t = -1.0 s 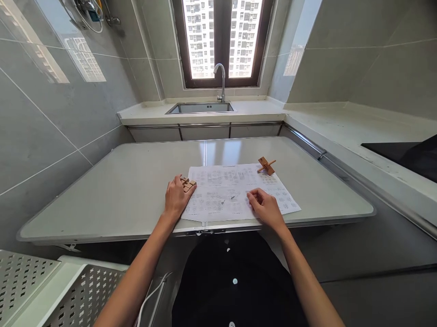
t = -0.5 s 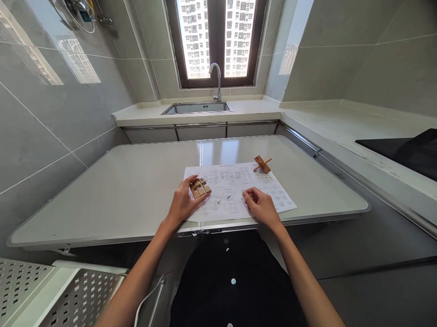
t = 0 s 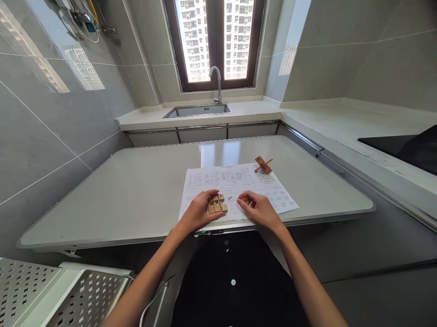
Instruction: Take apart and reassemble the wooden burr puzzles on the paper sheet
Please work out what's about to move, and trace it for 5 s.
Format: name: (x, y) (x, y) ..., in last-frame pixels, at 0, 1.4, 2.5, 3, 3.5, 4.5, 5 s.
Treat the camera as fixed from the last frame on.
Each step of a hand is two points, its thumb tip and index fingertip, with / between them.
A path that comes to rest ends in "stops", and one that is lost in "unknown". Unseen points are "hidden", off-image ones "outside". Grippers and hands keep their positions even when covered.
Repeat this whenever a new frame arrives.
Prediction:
light wooden burr puzzle: (217, 204) (213, 204) (206, 206) (207, 206) (207, 206) (207, 206) (203, 202)
left hand: (224, 214)/(220, 193) (212, 213)/(207, 194) (213, 218)/(208, 196) (213, 222)/(208, 198) (213, 222)/(209, 199) (213, 222)/(210, 199) (211, 212)/(203, 192)
right hand: (238, 200)/(239, 203) (231, 194)/(229, 199) (212, 207)/(212, 202) (213, 206)/(213, 201) (213, 207)/(213, 202) (213, 206)/(213, 203) (216, 206)/(220, 202)

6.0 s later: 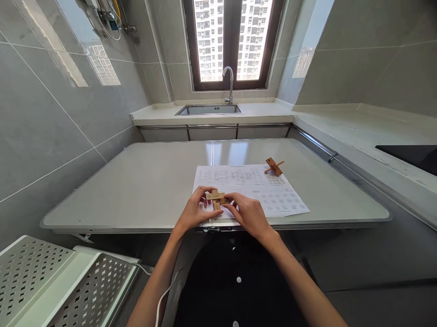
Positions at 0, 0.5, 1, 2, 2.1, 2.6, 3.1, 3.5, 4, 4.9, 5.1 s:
light wooden burr puzzle: (216, 199) (216, 202) (217, 200) (260, 178) (270, 177) (280, 180) stops
left hand: (222, 211)/(217, 192) (225, 215)/(221, 195) (225, 215)/(220, 193) (223, 212)/(220, 191) (223, 211)/(221, 193) (223, 210)/(222, 196) (222, 207)/(222, 197) (221, 204)/(221, 197) stops
right hand: (225, 203)/(223, 200) (223, 206)/(220, 202) (227, 199)/(225, 193) (265, 178)/(266, 189) (276, 176)/(276, 186) (284, 177)/(287, 186) (263, 194)/(265, 204) stops

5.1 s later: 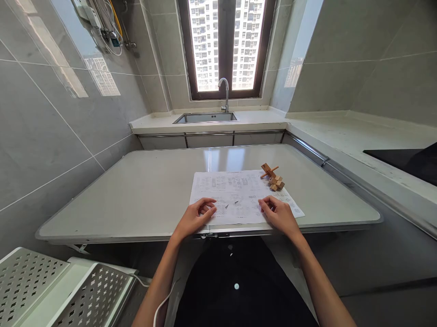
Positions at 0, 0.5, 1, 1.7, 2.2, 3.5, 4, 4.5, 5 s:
reddish-brown wooden burr puzzle: (269, 171) (269, 171) (269, 171) (269, 171) (269, 171) (269, 171) (266, 170) (227, 186) (211, 208)
left hand: (216, 208)/(217, 203) (216, 208)/(217, 203) (216, 208)/(216, 203) (216, 209)/(216, 204) (216, 209)/(217, 203) (216, 209)/(216, 204) (216, 209)/(217, 204) (215, 208)/(213, 198) (222, 226)/(216, 197)
right hand: (259, 200)/(261, 208) (259, 200)/(262, 208) (259, 200)/(262, 208) (259, 201)/(262, 208) (259, 200)/(261, 209) (265, 168)/(264, 169) (263, 169)/(267, 168) (234, 188)/(243, 197) (219, 205)/(230, 217)

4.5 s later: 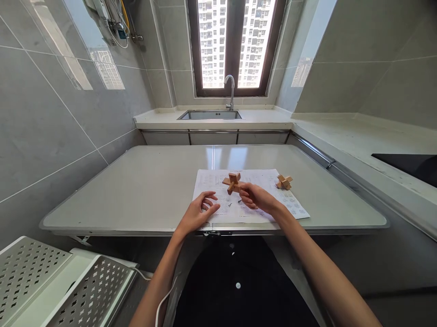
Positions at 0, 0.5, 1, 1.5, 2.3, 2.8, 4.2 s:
reddish-brown wooden burr puzzle: (233, 183) (216, 205) (215, 205) (214, 205) (218, 198) (218, 199) (215, 195)
left hand: (219, 205)/(217, 195) (226, 224)/(221, 194) (226, 221)/(219, 195) (226, 223)/(219, 195) (225, 216)/(216, 194) (225, 217)/(217, 194) (220, 209)/(221, 193)
right hand: (239, 186)/(248, 195) (223, 202)/(234, 214) (221, 200)/(224, 203) (222, 198)/(224, 202) (234, 184)/(236, 186) (234, 191)/(234, 194) (222, 200)/(215, 191)

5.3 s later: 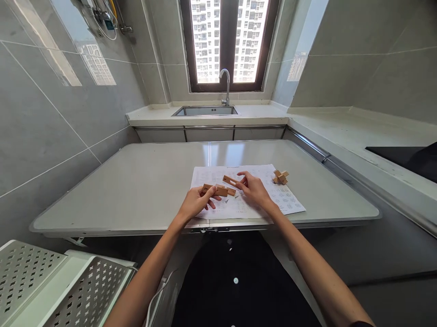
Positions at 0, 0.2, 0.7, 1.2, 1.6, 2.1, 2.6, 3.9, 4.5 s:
reddish-brown wooden burr puzzle: (223, 188) (221, 190) (223, 190) (224, 191) (225, 192) (223, 186) (218, 177) (201, 174) (200, 175)
left hand: (218, 187)/(220, 193) (218, 189)/(215, 201) (214, 189)/(206, 198) (220, 191)/(207, 199) (227, 197)/(225, 184) (224, 194)/(223, 182) (225, 183)/(220, 174) (215, 181)/(210, 173) (225, 204)/(220, 211)
right hand: (239, 183)/(236, 176) (236, 185)/(234, 183) (234, 185)/(233, 187) (234, 186)/(232, 187) (233, 186)/(231, 188) (235, 184)/(234, 179) (235, 185)/(234, 180) (241, 186)/(238, 182) (278, 179)/(284, 176)

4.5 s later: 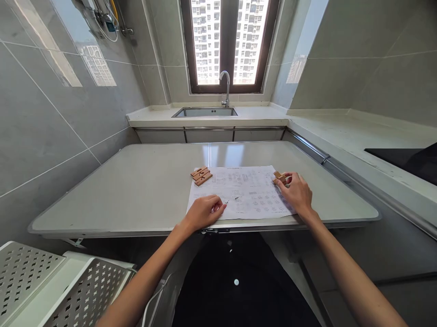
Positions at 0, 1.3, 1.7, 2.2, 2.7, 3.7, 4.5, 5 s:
light wooden burr puzzle: (282, 178) (218, 199) (221, 203) (222, 191) (221, 185) (221, 186) (230, 193) (227, 194)
left hand: (225, 205)/(221, 212) (223, 208)/(218, 191) (226, 215)/(223, 196) (229, 198)/(224, 189) (230, 187)/(226, 185) (227, 194)/(225, 182) (232, 203)/(225, 190) (236, 200)/(231, 184)
right hand: (279, 180)/(284, 178) (225, 197)/(221, 203) (224, 212)/(220, 204) (224, 196)/(224, 190) (230, 184)/(227, 182) (228, 191)/(223, 186) (243, 191)/(244, 189) (235, 194)/(235, 196)

